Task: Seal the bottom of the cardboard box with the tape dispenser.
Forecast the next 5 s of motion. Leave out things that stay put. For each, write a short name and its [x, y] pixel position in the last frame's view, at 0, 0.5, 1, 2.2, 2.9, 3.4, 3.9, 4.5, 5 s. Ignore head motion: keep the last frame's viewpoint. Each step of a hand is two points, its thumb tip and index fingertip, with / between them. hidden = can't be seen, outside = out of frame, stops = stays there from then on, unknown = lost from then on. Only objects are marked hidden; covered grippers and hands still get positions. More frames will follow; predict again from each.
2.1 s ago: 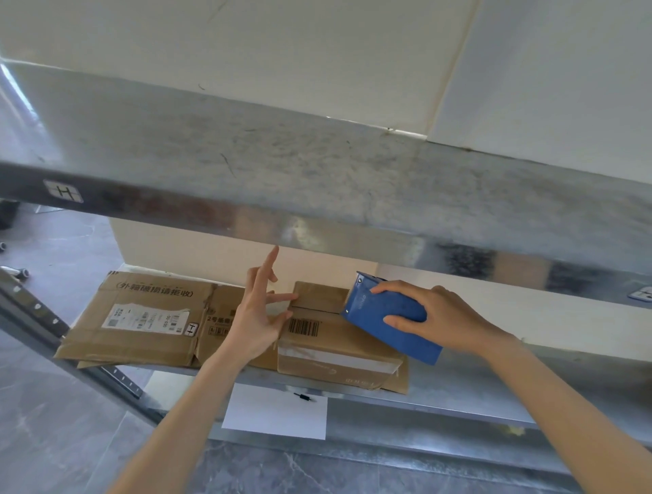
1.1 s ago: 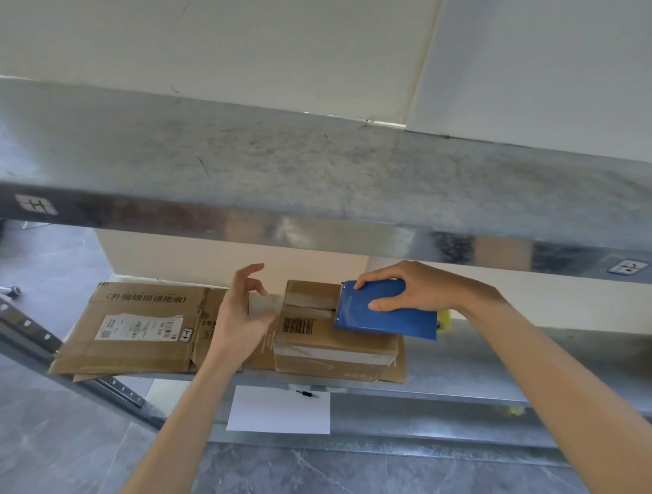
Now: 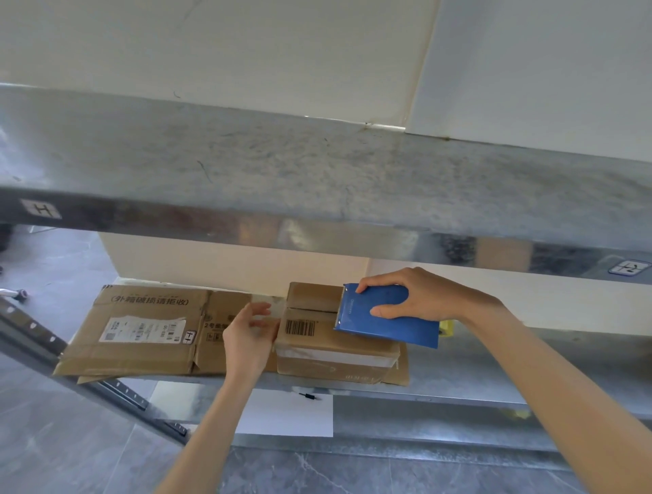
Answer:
small cardboard box with barcode: [335, 334] [338, 334] [337, 334] [351, 330] [350, 330] [346, 330] stops
blue tape dispenser: [388, 316] [389, 313] [389, 312] [484, 324] [448, 339] [432, 341] [439, 341] [436, 341] [448, 343]
left hand: [275, 321]/[273, 306] [314, 314]/[296, 284] [337, 358]/[319, 286] stops
right hand: [368, 306]/[354, 288] [367, 303]/[354, 287] [365, 302]/[354, 287] [471, 320]/[446, 299] [429, 333]/[414, 311] [419, 335]/[417, 311] [426, 343]/[448, 310] [435, 337]/[443, 313] [402, 308]/[400, 298]

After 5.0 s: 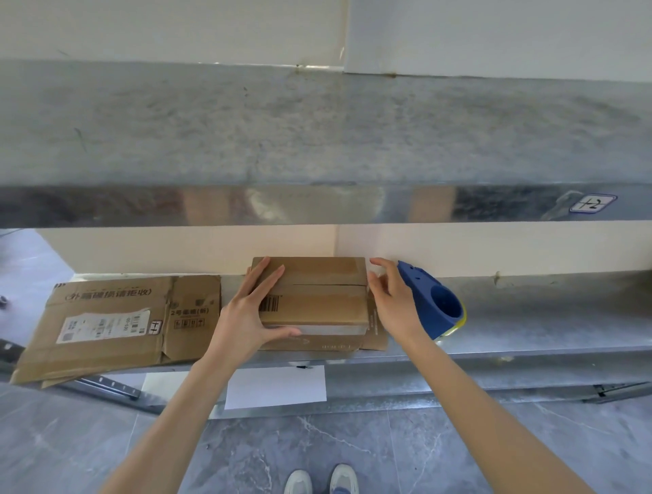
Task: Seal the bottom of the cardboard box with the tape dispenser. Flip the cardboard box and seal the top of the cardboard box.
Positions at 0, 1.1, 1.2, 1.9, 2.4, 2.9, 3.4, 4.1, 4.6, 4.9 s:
small cardboard box with barcode: [311, 304] [311, 303] [309, 302] [307, 303] [308, 303] [307, 302] [309, 303] [315, 308] [324, 303] [324, 303]
left hand: [302, 331]/[283, 263] [306, 330]/[285, 262] [305, 332]/[283, 262] [303, 299]/[290, 254] [304, 301]/[291, 254] [299, 301]/[273, 252] [298, 300]/[272, 254] [301, 301]/[258, 304] [354, 312]/[295, 305] [354, 329]/[309, 317]
right hand: [373, 273]/[371, 262] [356, 267]/[362, 246] [322, 269]/[338, 242] [308, 283]/[303, 254] [307, 288]/[300, 258] [323, 279]/[328, 246] [333, 272]/[334, 251] [334, 275]/[341, 266] [406, 282]/[396, 264] [413, 313]/[409, 272]

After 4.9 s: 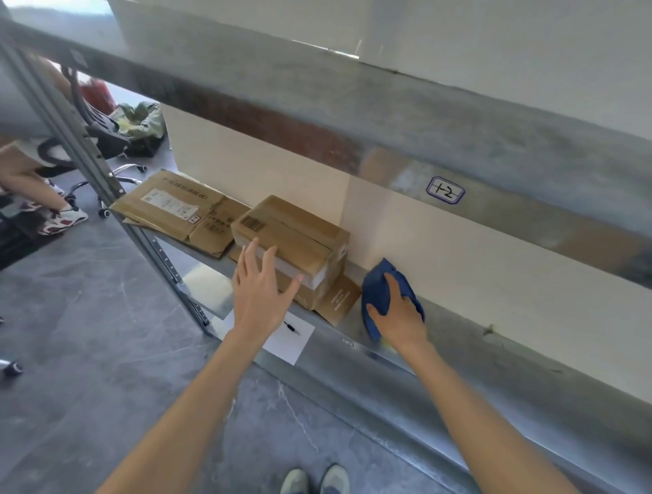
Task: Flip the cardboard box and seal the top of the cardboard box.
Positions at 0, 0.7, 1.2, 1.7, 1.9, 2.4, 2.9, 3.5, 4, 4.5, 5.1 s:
blue tape dispenser: [391, 303] [392, 298] [393, 290] [392, 290] [386, 291] [374, 304] [374, 298] [405, 276] [403, 278] [402, 279] [397, 279]
left hand: [299, 273]/[274, 248] [279, 298]/[270, 274] [299, 290]/[294, 269] [337, 268]/[342, 249] [331, 280]/[353, 265] [313, 304]/[333, 295] [308, 295]/[315, 287] [307, 281]/[299, 260] [303, 276]/[301, 252] [300, 275]/[305, 257] [299, 272]/[302, 257]
right hand: [372, 304]/[389, 271] [379, 308]/[395, 262] [381, 290]/[394, 254] [396, 311]/[381, 266] [392, 314]/[372, 270] [387, 326]/[357, 286] [375, 313]/[350, 271] [401, 285]/[380, 244] [401, 287]/[381, 244] [399, 289]/[381, 244] [391, 288]/[377, 242]

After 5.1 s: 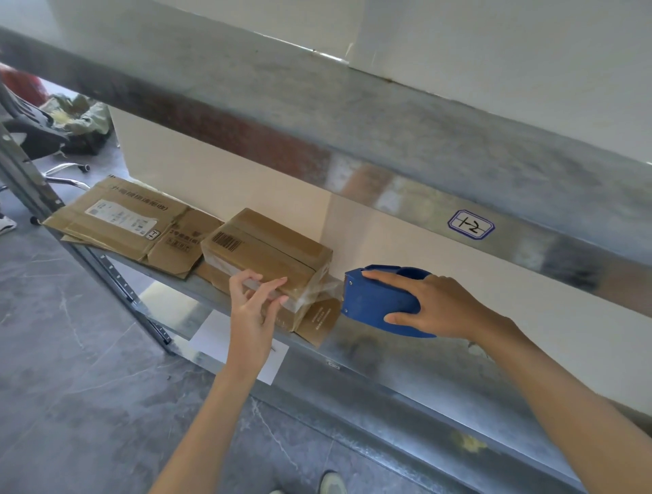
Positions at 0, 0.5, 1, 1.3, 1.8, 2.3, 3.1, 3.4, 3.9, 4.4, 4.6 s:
small cardboard box with barcode: [268, 263] [268, 264] [269, 264] [267, 264] [268, 264] [286, 274] [275, 286] stops
blue tape dispenser: [389, 300] [383, 298] [382, 296] [384, 296] [386, 295] [394, 306] [368, 312] [386, 300] [399, 300] [384, 296] [379, 298]
left hand: [282, 297]/[285, 280] [283, 290]/[284, 283] [285, 288]/[283, 263] [287, 297]/[285, 265] [297, 305]/[286, 272] [310, 314]/[302, 285] [288, 323]/[278, 301] stops
right hand: [385, 311]/[370, 264] [382, 309]/[365, 262] [382, 307]/[364, 263] [383, 308]/[364, 263] [384, 305]/[365, 259] [390, 314]/[367, 270] [363, 319]/[336, 278] [381, 305]/[358, 264] [396, 304]/[374, 264] [375, 298]/[356, 255] [365, 300]/[351, 256]

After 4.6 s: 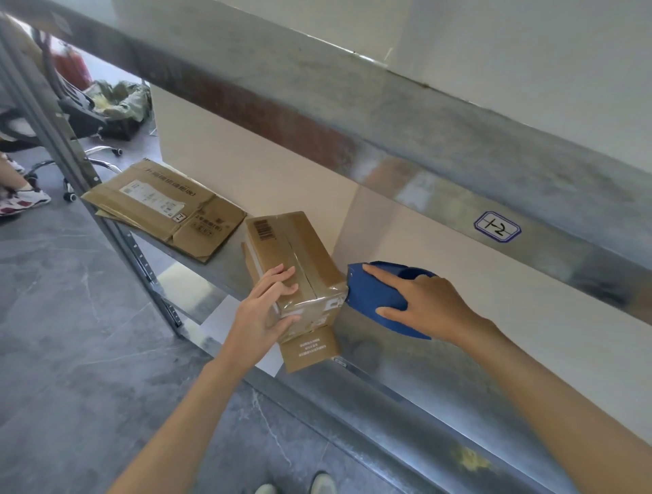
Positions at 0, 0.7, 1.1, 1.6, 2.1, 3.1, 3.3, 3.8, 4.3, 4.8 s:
blue tape dispenser: [393, 297] [384, 320] [384, 320] [387, 326] stops
left hand: [301, 315]/[296, 294] [301, 314]/[296, 293] [301, 314]/[296, 291] [301, 314]/[296, 291] [301, 312]/[294, 290] [311, 300]/[294, 291] [308, 299]/[296, 291] [277, 299]/[294, 288] [274, 300]/[294, 287] [273, 303]/[294, 288]
right hand: [379, 299]/[369, 255] [369, 323]/[381, 287] [371, 323]/[379, 288] [362, 293]/[361, 270] [353, 287]/[345, 281] [321, 298]/[326, 272] [323, 294]/[328, 272] [337, 283]/[329, 268] [342, 281]/[330, 266] [346, 276]/[329, 265]

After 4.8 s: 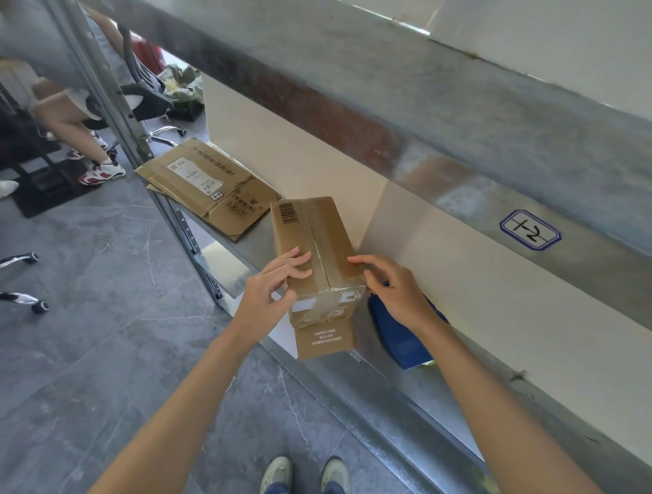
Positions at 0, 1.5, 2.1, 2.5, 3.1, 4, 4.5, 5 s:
small cardboard box with barcode: [317, 263] [317, 263] [316, 264] [316, 265] [319, 266] [300, 264] [289, 273] [238, 282]
left hand: [288, 289]/[310, 276] [301, 279]/[310, 255] [316, 303]/[316, 255] [320, 287]/[315, 254] [314, 279]/[311, 251] [274, 261]/[281, 204] [264, 266]/[270, 218] [189, 291]/[229, 213]
right hand: [367, 270]/[350, 257] [352, 294]/[350, 261] [340, 299]/[347, 264] [333, 280]/[347, 266] [348, 270]/[350, 266] [341, 277]/[351, 257] [280, 297]/[353, 263] [282, 287]/[294, 236]

